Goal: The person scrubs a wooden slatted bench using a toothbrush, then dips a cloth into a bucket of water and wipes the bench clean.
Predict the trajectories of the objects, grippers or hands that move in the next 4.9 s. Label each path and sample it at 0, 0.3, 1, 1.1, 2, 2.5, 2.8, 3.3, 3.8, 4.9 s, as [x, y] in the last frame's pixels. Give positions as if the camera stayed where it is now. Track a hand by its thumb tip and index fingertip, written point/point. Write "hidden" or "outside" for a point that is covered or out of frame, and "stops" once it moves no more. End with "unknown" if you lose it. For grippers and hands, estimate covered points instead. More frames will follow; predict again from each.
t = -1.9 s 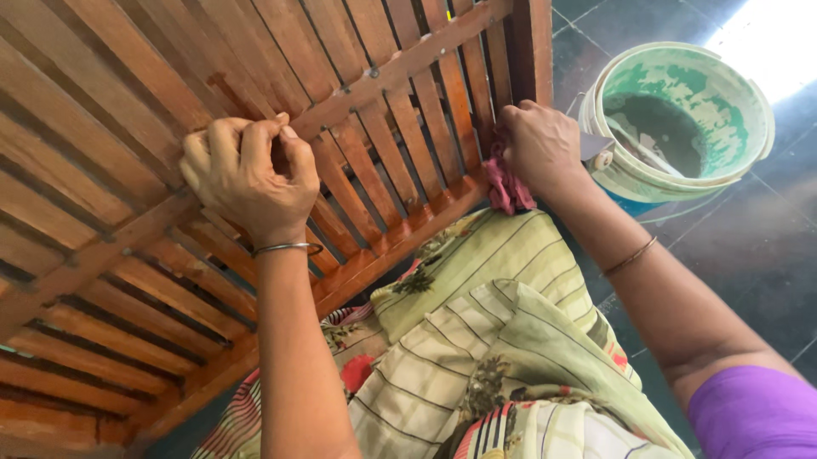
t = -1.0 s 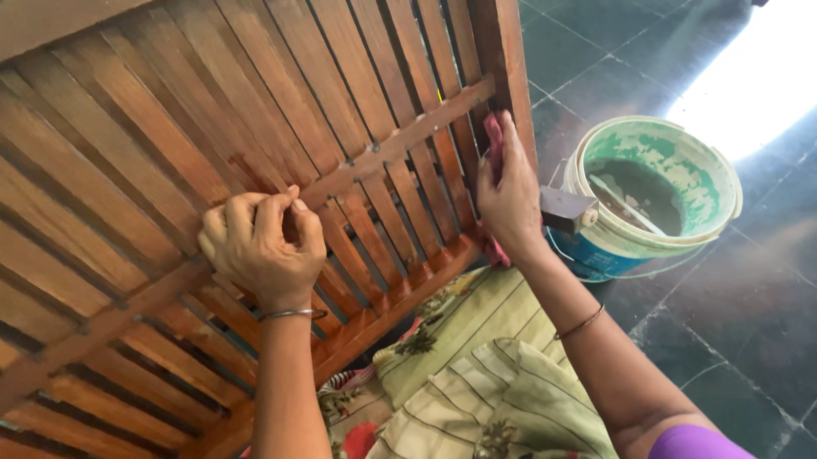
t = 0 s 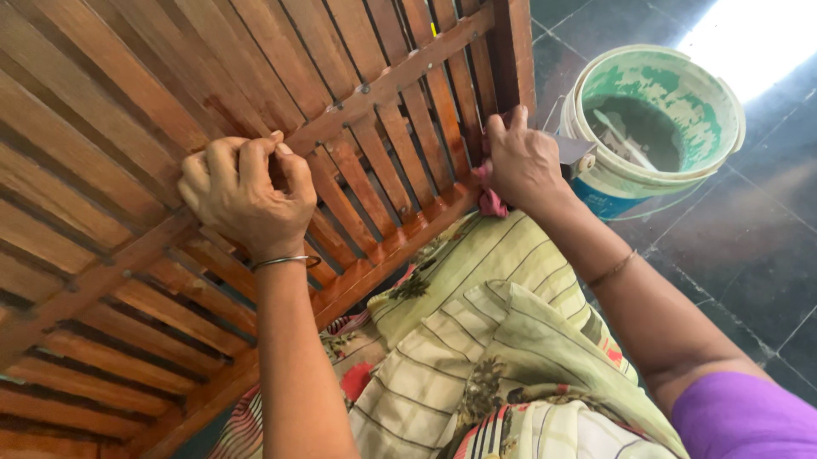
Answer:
pink cloth: [490, 194] [488, 195] [524, 181] [502, 165] [514, 173] [443, 140] [447, 164] [479, 199] [497, 194] [495, 192]
right hand: [480, 170]/[496, 136] [483, 158]/[495, 133] [437, 146]/[450, 147] [441, 163]/[456, 166] [427, 94]/[430, 86] [438, 142]/[454, 147] [447, 176]/[459, 173] [461, 171]/[465, 161] [499, 122]/[500, 116] [405, 103]/[408, 99]

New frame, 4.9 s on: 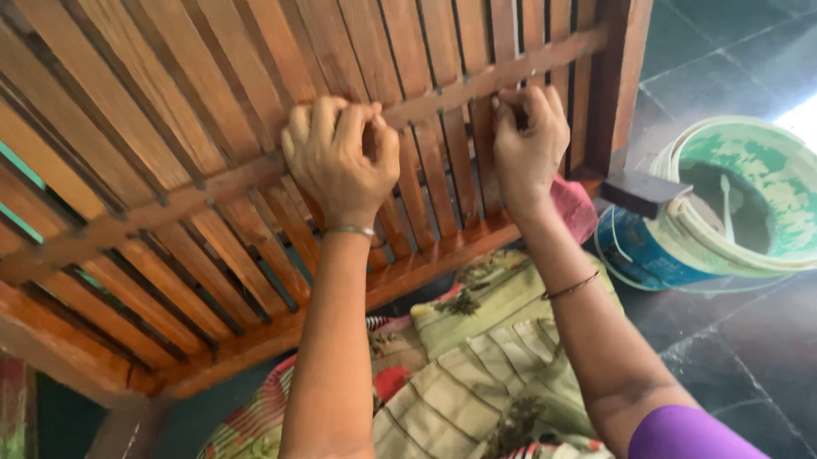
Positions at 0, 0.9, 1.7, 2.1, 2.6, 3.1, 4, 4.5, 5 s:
pink cloth: [572, 208] [502, 171] [498, 207] [487, 169] [489, 211] [499, 258] [490, 209] [487, 241] [474, 223]
right hand: [504, 98]/[509, 95] [509, 188]/[496, 172] [502, 209]/[500, 199] [491, 166]/[490, 148] [484, 159]/[489, 147] [474, 122]/[476, 115] [484, 144]/[482, 138] [499, 215]/[481, 203] [483, 194]/[486, 187]

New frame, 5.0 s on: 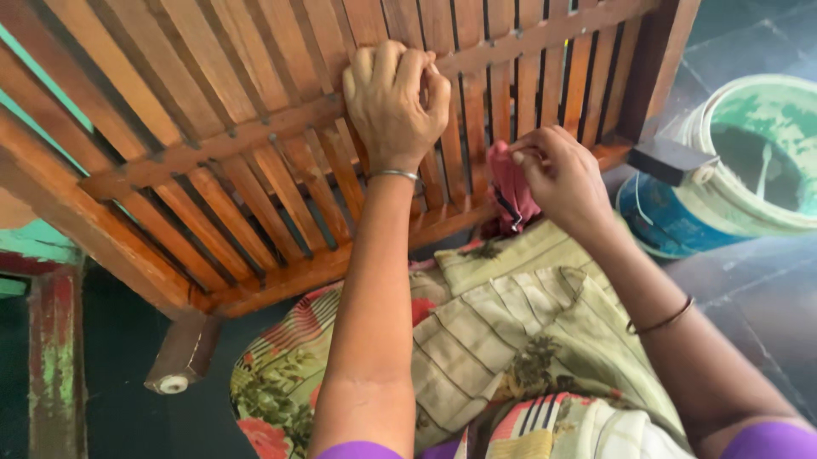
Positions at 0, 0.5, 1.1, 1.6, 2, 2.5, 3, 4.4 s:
pink cloth: [509, 186] [487, 170] [497, 181] [494, 166] [503, 173] [495, 216] [495, 219] [477, 199]
left hand: [430, 64]/[428, 66] [430, 61]/[430, 64] [430, 62]/[430, 63] [429, 62]/[428, 62] [428, 54]/[417, 73] [435, 49]/[412, 79] [415, 69]/[412, 58] [400, 87]/[390, 74]
right hand: [521, 158]/[524, 152] [492, 140]/[500, 127] [499, 105]/[508, 100] [498, 106]/[492, 81] [496, 95]/[485, 82] [491, 186]/[492, 175] [495, 186]/[499, 176] [463, 115]/[460, 102]

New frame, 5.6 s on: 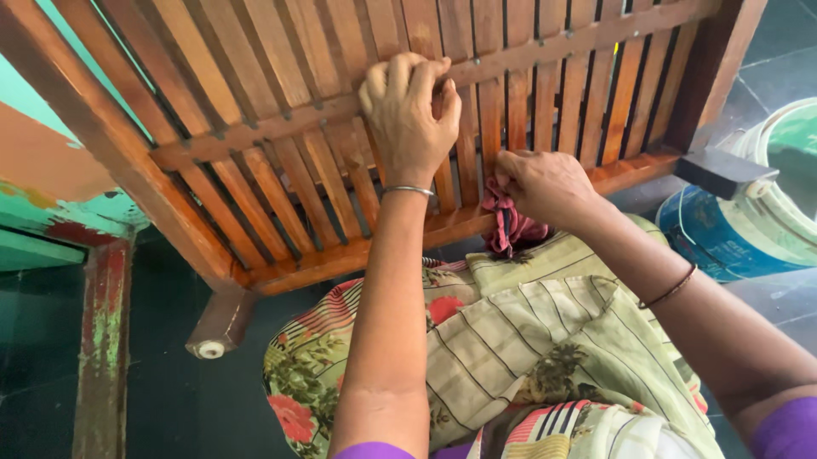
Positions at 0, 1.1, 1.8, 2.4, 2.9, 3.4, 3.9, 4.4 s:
pink cloth: [507, 217] [487, 206] [486, 202] [480, 203] [481, 224] [467, 201] [471, 240] [472, 214]
left hand: [450, 82]/[444, 70] [450, 88]/[444, 71] [446, 83]/[440, 69] [444, 86]/[437, 71] [444, 76]/[433, 80] [427, 88]/[444, 63] stops
right hand: [509, 186]/[510, 180] [471, 120]/[476, 90] [477, 119]/[474, 98] [484, 157]/[476, 137] [484, 203]/[488, 196] [459, 167]/[459, 156] [452, 154]/[437, 133] [450, 117]/[439, 103]

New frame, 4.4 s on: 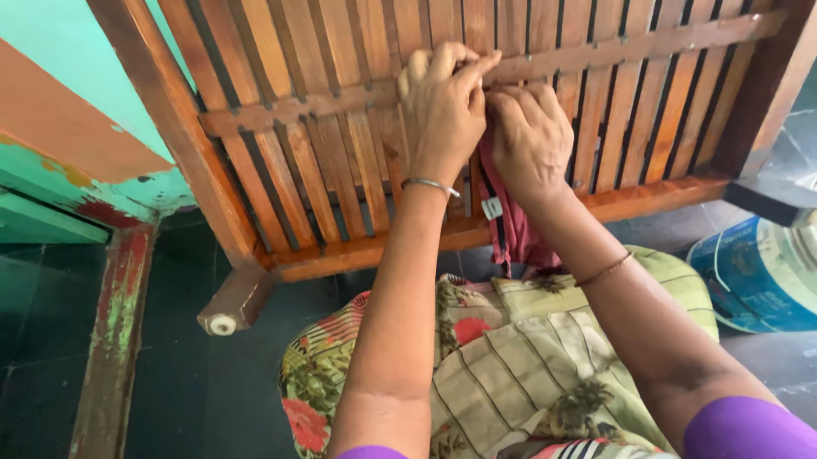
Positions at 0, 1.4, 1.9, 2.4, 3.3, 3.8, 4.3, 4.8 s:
pink cloth: [508, 217] [493, 239] [490, 234] [469, 208] [442, 195] [475, 237] [471, 246] [468, 259]
left hand: [478, 83]/[499, 57] [458, 71]/[491, 52] [461, 68]/[490, 48] [468, 55]/[454, 82] [460, 66]/[485, 48] [464, 67]/[485, 44] [477, 53]/[464, 84] [468, 73]/[475, 72]
right hand: [499, 115]/[490, 99] [462, 153]/[466, 140] [460, 130]/[465, 111] [481, 200]/[468, 168] [448, 189]/[436, 161] [437, 142]/[448, 131] [453, 164]/[447, 146] [460, 226]/[456, 217]

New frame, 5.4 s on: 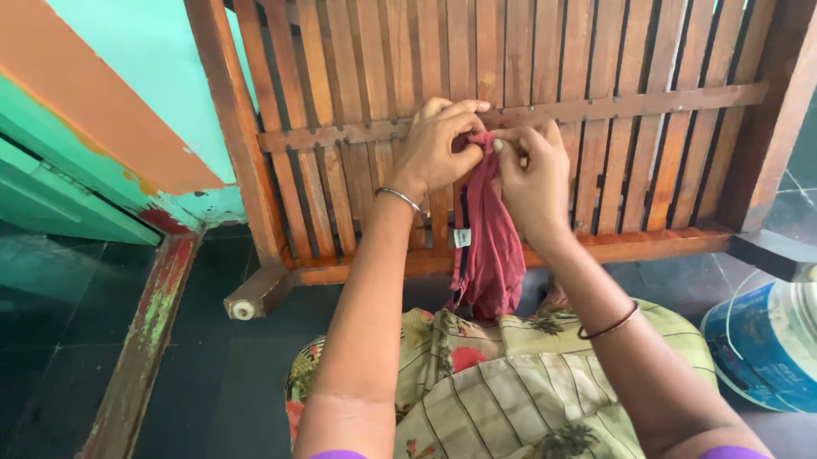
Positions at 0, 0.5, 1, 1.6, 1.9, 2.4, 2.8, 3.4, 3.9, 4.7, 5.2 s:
pink cloth: [489, 229] [465, 226] [322, 300] [354, 265] [355, 264] [345, 271] [342, 271] [364, 292] [373, 295] [361, 291] [341, 269]
left hand: [476, 149]/[477, 141] [413, 157]/[427, 146] [365, 166]/[357, 161] [414, 165]/[408, 164] [407, 147]/[396, 153] [398, 195]/[403, 154] [401, 228]/[412, 199] [400, 202]/[404, 184] [404, 244]/[402, 237] [392, 224]/[401, 209] [410, 225]/[414, 214]
right hand: [507, 140]/[506, 137] [501, 138]/[501, 113] [495, 138]/[493, 114] [494, 137]/[492, 115] [490, 136]/[490, 115] [492, 131]/[491, 111] [499, 140]/[500, 122] [500, 128]/[501, 122] [503, 132]/[506, 133] [503, 140]/[504, 125] [506, 139]/[507, 121]

